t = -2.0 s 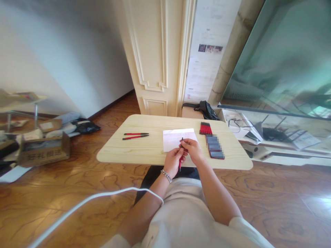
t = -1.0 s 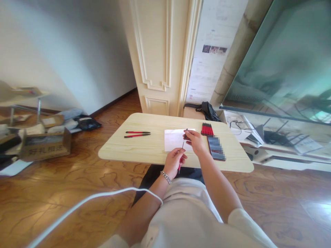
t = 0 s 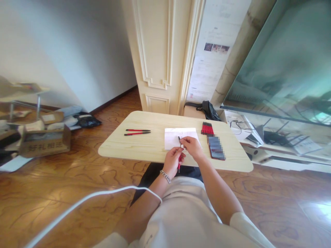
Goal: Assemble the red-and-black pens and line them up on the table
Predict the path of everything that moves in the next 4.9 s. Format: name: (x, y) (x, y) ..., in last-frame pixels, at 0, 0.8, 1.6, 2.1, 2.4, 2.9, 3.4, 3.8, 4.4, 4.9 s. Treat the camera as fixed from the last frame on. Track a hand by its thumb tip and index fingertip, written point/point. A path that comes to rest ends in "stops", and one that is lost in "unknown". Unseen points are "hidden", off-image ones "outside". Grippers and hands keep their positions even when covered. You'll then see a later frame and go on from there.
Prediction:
red pen barrel: (179, 163) (179, 164) (179, 161) (181, 158) (182, 157) (183, 161) (183, 155) (192, 145) (193, 140) (195, 141)
thin ink refill: (180, 146) (181, 146) (186, 139) stops
left hand: (183, 149)/(184, 150) (183, 148)/(184, 150) (183, 150)/(184, 149) (183, 147)/(180, 144) (184, 149)/(181, 144) (186, 149)/(186, 148) (182, 146)/(181, 143) (186, 146)/(182, 141) (183, 148)/(182, 146) (179, 148)/(179, 147)
right hand: (182, 140)/(181, 143) (185, 138)/(185, 143) (186, 138)/(187, 141) (185, 147)/(182, 152) (185, 149)/(182, 154) (190, 139)/(189, 140) (190, 145)/(188, 145) (193, 143)/(193, 144) (195, 139)/(195, 141) (202, 145)/(200, 146)

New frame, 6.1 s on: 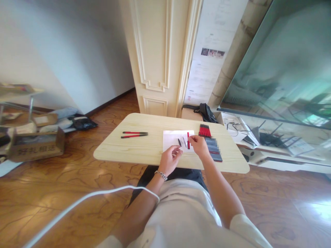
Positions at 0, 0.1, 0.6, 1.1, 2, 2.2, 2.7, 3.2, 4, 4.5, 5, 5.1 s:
red pen barrel: (188, 141) (186, 143) (178, 146) stops
right hand: (189, 139)/(188, 141) (187, 141)/(186, 143) (190, 142)/(188, 140) (188, 141)/(187, 140) (186, 143)/(181, 143) (186, 144)/(181, 144) (187, 140)/(187, 141) (187, 140)/(188, 140) (186, 133)/(185, 132) (183, 142)/(181, 144) stops

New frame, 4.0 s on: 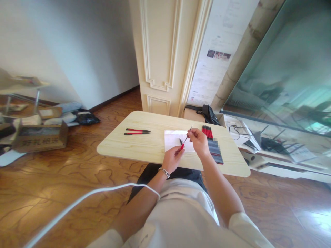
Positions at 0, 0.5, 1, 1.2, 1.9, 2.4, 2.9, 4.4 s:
black pen grip tip: (181, 141) (181, 141) (181, 141) (181, 141) (181, 141) (181, 141) (181, 141) (190, 127)
right hand: (189, 133)/(188, 132) (185, 141)/(183, 143) (187, 140)/(186, 141) (185, 141)/(185, 142) (189, 131)/(187, 131) (188, 131)/(186, 133) (188, 132)/(186, 133) (192, 126)/(193, 121)

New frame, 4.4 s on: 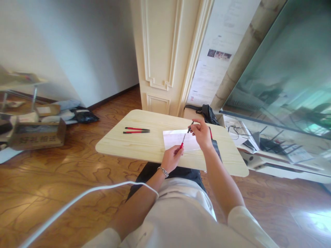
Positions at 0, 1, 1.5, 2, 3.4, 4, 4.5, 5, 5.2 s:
black pen grip tip: (190, 127) (185, 139) (185, 141) (186, 144) (185, 141) (186, 142) (185, 142) (167, 140) (171, 145)
right hand: (193, 126)/(193, 121) (187, 137)/(187, 133) (189, 137)/(188, 135) (187, 139)/(189, 142) (188, 140)/(185, 138) (186, 141)/(185, 141) (186, 141)/(184, 143) (188, 150)/(188, 148) (196, 144)/(191, 143)

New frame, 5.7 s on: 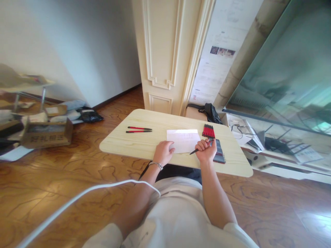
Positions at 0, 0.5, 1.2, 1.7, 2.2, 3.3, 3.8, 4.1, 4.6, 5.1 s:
red pen barrel: (204, 147) (202, 148) (196, 144) (190, 144) (186, 147) (187, 147) (187, 144) (185, 143) (186, 143) (196, 144)
black pen grip tip: (194, 152) (193, 153) (187, 149) (178, 144) (176, 148) (177, 148) (176, 146) (176, 148) (176, 147) (184, 141)
right hand: (215, 139)/(207, 143) (212, 140)/(207, 144) (205, 134)/(196, 140) (182, 144)/(183, 144) (179, 147)/(179, 149) (181, 147)/(181, 148) (177, 146)/(178, 145) (177, 147)/(177, 148) (178, 146)/(178, 147) (187, 141)/(186, 141)

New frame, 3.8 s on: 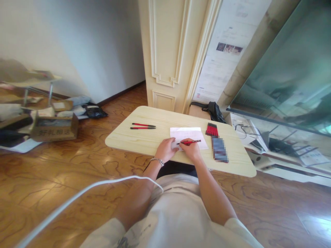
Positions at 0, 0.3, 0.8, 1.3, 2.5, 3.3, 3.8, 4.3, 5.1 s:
red pen barrel: (191, 142) (189, 141) (190, 141) (200, 141) (208, 145) (200, 150) (213, 138) (220, 132) (219, 132)
black pen grip tip: (180, 143) (179, 145) (180, 144) (188, 138) (195, 149) (195, 136) (210, 130) (219, 127) (218, 126)
left hand: (177, 148)/(176, 139) (178, 148)/(176, 139) (178, 148)/(176, 139) (177, 148)/(176, 138) (201, 157)/(203, 154) (200, 141)/(197, 144) (197, 150)/(195, 149) stops
right hand: (181, 143)/(182, 142) (181, 144)/(180, 145) (182, 144)/(182, 145) (191, 138)/(190, 138) (226, 137)/(216, 140) (201, 155)/(198, 152) unknown

